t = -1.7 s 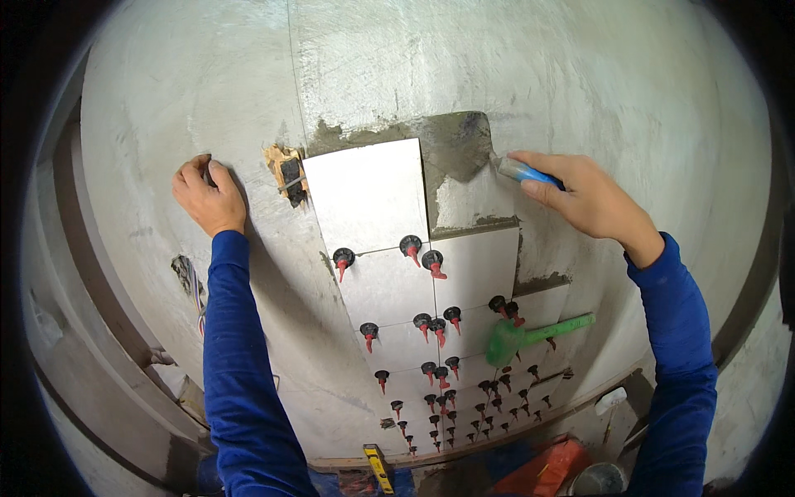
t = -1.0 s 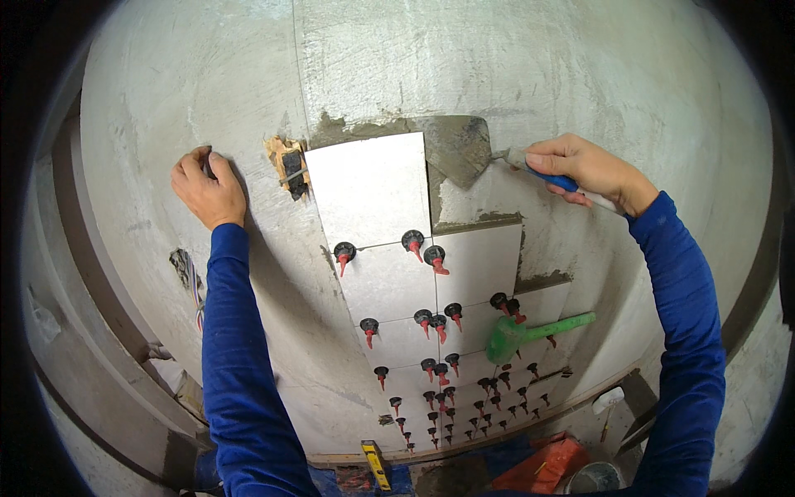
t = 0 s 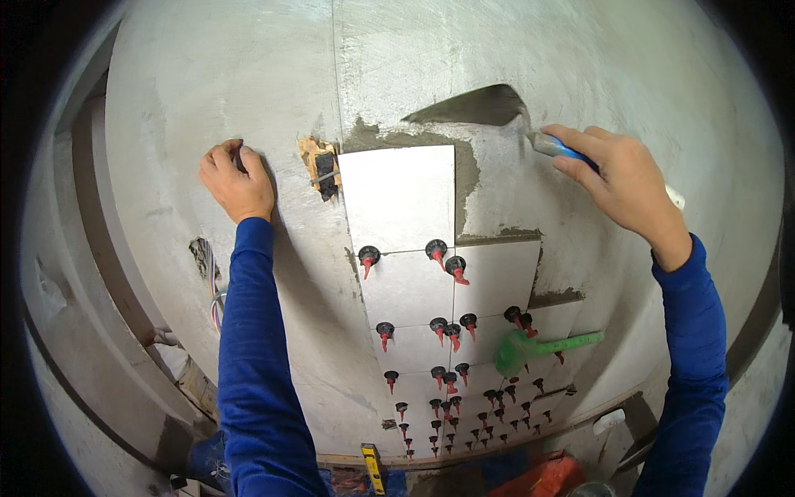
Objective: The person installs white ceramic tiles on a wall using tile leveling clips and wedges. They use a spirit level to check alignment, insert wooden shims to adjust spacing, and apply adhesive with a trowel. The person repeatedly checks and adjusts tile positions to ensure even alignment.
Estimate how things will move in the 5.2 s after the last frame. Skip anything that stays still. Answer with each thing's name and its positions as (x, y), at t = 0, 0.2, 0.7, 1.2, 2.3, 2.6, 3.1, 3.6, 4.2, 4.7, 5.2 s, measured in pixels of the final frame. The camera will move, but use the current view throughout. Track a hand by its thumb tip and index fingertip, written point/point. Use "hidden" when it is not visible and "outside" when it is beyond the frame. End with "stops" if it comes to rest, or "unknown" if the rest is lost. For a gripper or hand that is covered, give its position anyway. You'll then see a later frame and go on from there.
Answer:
steel trowel with blue and white handle: (528, 130) (491, 122) (478, 117) (537, 125) (518, 249) (571, 310) (604, 389) (628, 402) (642, 380) (678, 268) (486, 104)
left hand: (246, 150)/(238, 143) (246, 150)/(238, 142) (246, 151)/(238, 144) (242, 152)/(234, 145) (247, 152)/(236, 144) (248, 149)/(240, 141) (337, 200)/(312, 176) (323, 200)/(268, 199) (321, 190)/(266, 203) (336, 201)/(289, 199) (368, 193)/(303, 195)
right hand: (563, 163)/(554, 130) (531, 142)/(515, 114) (526, 129)/(493, 106) (581, 145)/(556, 120) (522, 289)/(530, 257) (567, 355)/(572, 325) (605, 422)/(603, 402) (623, 428)/(624, 412) (630, 405)/(628, 405) (630, 304)/(629, 264) (386, 176)/(402, 129)

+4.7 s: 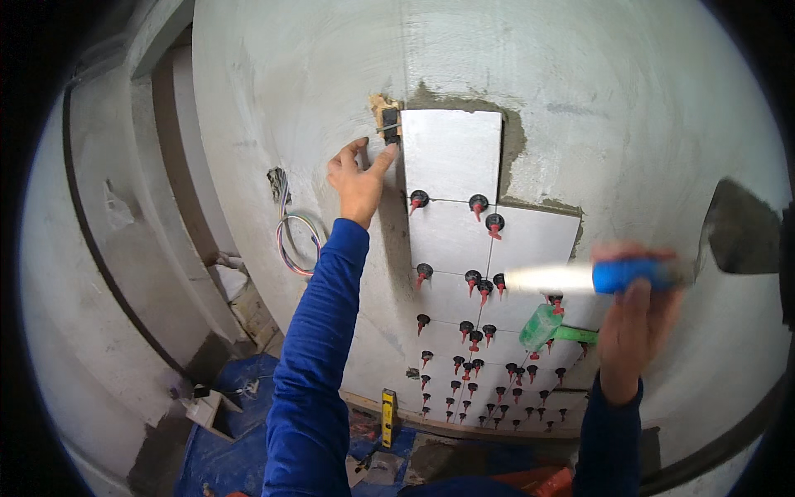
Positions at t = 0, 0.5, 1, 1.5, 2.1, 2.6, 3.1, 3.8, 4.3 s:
steel trowel with blue and white handle: (696, 266) (487, 71) (440, 46) (409, 43) (390, 34) (363, 37) (388, 27) (635, 339) (624, 446)
left hand: (400, 150)/(361, 145) (428, 147)/(373, 142) (432, 147)/(375, 142) (432, 145)/(376, 142) (430, 147)/(380, 132) (428, 147)/(386, 130) (426, 148)/(384, 130) (415, 133)/(377, 132) (349, 146)/(344, 143)
right hand: (637, 287)/(647, 249) (418, 124)/(434, 90) (400, 108)/(407, 81) (383, 103)/(391, 82) (380, 103)/(385, 73) (373, 104)/(370, 79) (369, 100)/(390, 67) (582, 368)/(595, 347) (595, 461)/(605, 450)

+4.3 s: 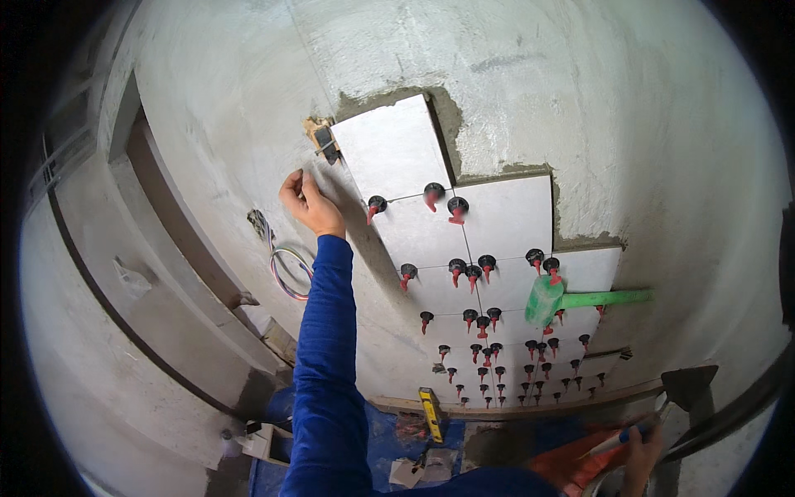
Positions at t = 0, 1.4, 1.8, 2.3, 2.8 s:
steel trowel with blue and white handle: (662, 409) (641, 396) (638, 399) (648, 406) (654, 385)
left hand: (306, 172)/(302, 170) (326, 215)/(330, 213) (427, 232)/(390, 197) (421, 246)/(416, 240) (383, 355)/(377, 358)
right hand: (634, 430)/(643, 416) (610, 426)/(615, 414) (611, 429)/(616, 420) (623, 433)/(629, 424) (629, 416)/(636, 405)

